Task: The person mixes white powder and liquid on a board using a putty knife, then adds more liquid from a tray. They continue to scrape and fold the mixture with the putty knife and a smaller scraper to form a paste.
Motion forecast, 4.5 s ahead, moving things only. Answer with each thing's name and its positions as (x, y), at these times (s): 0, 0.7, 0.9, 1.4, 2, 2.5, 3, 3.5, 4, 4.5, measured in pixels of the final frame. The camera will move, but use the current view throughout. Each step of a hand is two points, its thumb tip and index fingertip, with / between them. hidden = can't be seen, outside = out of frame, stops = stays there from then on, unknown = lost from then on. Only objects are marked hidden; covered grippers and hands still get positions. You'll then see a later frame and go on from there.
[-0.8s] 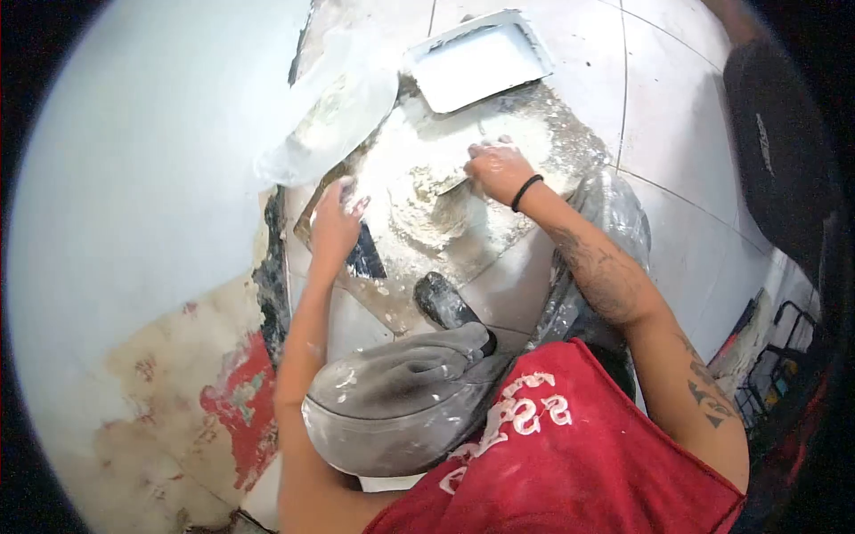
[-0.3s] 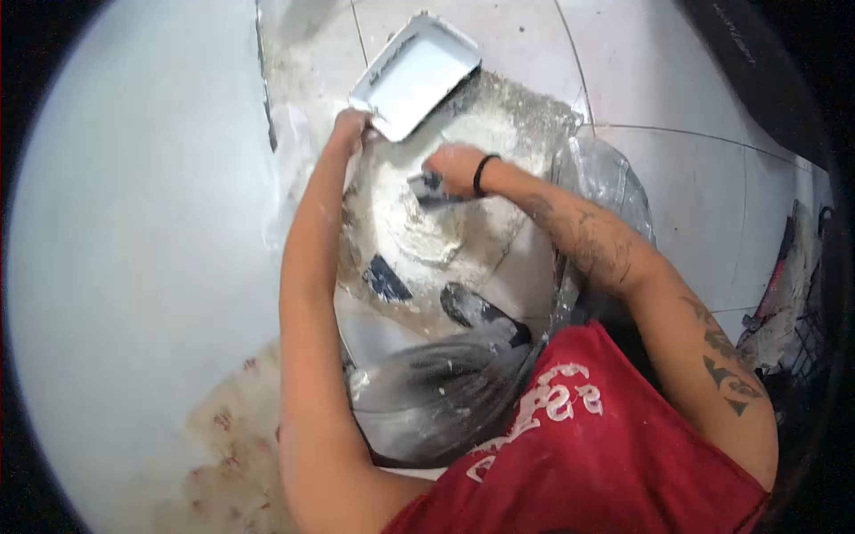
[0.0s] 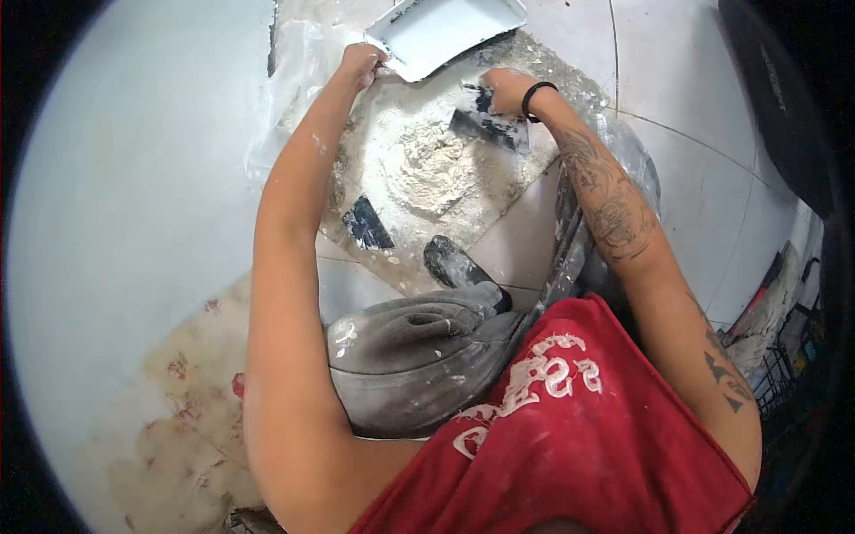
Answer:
white plastic tray: (445, 29) (422, 57) (418, 62) (422, 86) (414, 100) (416, 102) (416, 88) (420, 71) (434, 24) (434, 17)
left hand: (388, 54)/(386, 52) (372, 87)/(372, 84) (374, 91)/(373, 91) (382, 120)/(384, 122) (374, 136)/(378, 135) (377, 139)/(379, 134) (368, 122)/(371, 119) (369, 103)/(371, 100) (392, 56)/(392, 59) (401, 43)/(400, 47)
right hand: (489, 106)/(486, 87) (492, 52)/(485, 41) (481, 47)/(470, 47) (479, 85)/(472, 82) (472, 103)/(465, 96) (470, 109)/(465, 96) (470, 95)/(465, 85) (472, 63)/(469, 66) (477, 18)/(480, 16) (496, 80)/(499, 60)

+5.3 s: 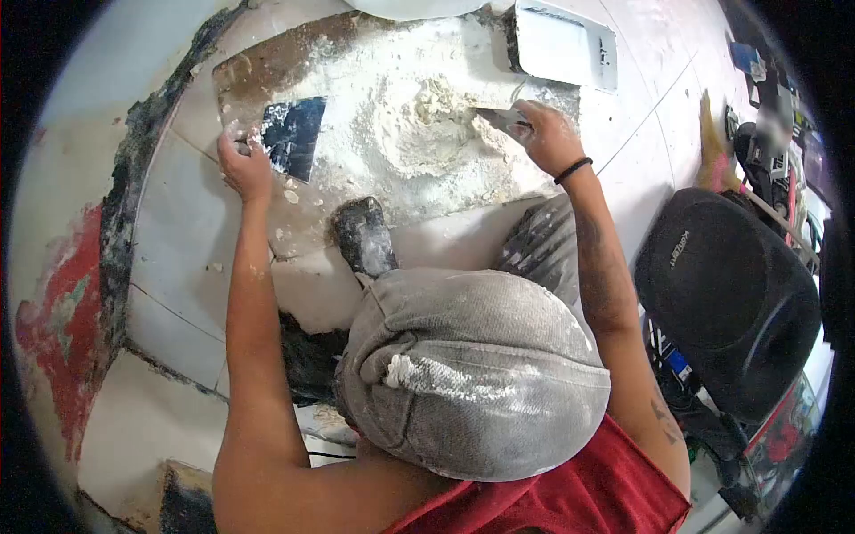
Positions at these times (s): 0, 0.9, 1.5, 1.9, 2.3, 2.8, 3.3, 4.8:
wide metal putty knife: (502, 121) (446, 123) (431, 104) (409, 78) (424, 82) (457, 91) (451, 82) (424, 95)
right hand: (516, 128)/(515, 113) (466, 124)/(448, 115) (457, 110)/(432, 101) (417, 83)/(403, 82) (455, 78)/(424, 75) (481, 86)/(467, 77) (468, 79)/(457, 70) (455, 102)/(436, 101)

